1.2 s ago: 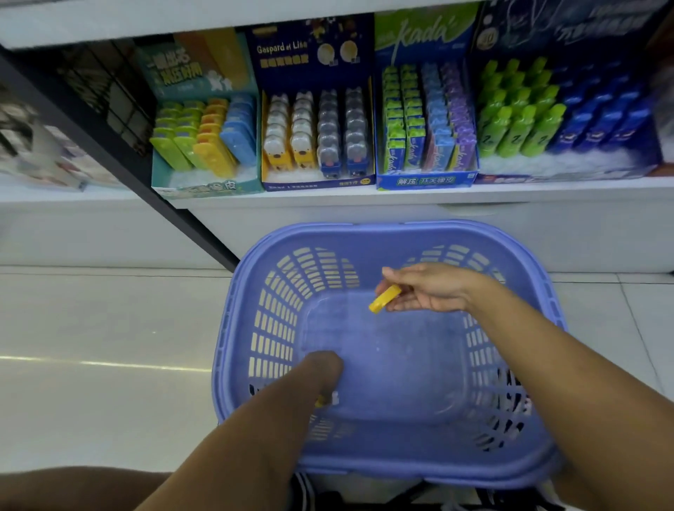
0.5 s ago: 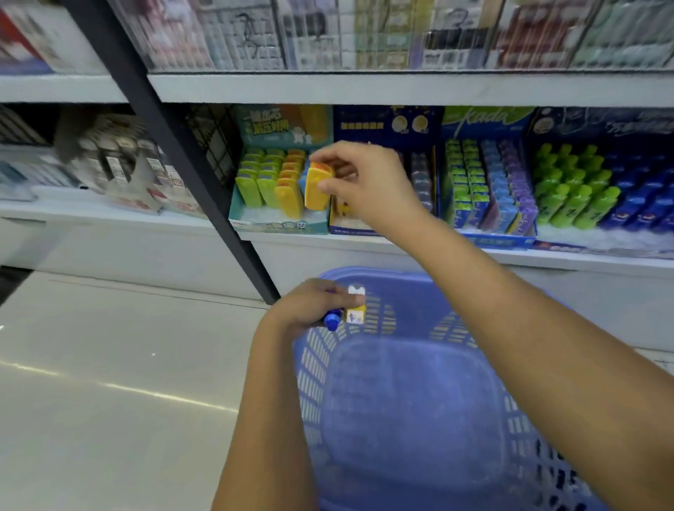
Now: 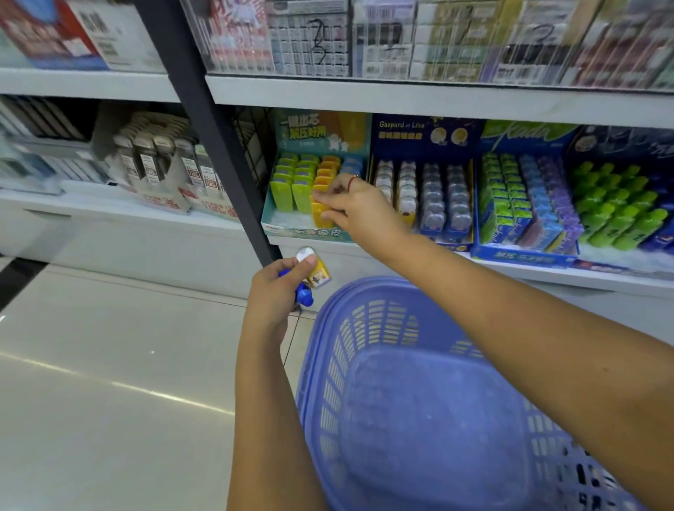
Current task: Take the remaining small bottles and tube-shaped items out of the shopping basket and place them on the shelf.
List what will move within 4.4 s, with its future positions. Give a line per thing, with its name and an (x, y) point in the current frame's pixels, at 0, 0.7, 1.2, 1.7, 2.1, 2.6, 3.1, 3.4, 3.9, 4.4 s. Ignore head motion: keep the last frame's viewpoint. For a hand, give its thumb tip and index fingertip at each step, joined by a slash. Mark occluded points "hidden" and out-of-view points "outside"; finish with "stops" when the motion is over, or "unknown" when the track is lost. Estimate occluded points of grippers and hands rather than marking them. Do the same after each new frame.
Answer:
small yellow tube with white cap: (314, 268) (301, 235) (303, 233) (298, 233) (366, 236) (414, 210) (380, 218) stops
small blue bottle: (300, 292) (297, 260) (296, 258) (292, 259) (349, 267) (368, 267) (362, 257) (369, 237) (534, 219) outside
left hand: (314, 257)/(312, 270) (294, 222)/(291, 220) (296, 220)/(298, 219) (291, 222)/(295, 224) (363, 228)/(369, 232) (356, 223)/(367, 252) (353, 245)/(358, 237) (360, 227)/(362, 229) (506, 204)/(534, 222) (638, 303)/(640, 255)
right hand: (324, 211)/(318, 197) (321, 209)/(315, 189) (325, 210)/(327, 205) (325, 210)/(313, 191) (365, 230)/(358, 205) (415, 208)/(418, 196) (382, 213)/(379, 200) (385, 211)/(383, 201) (546, 212)/(558, 199) outside

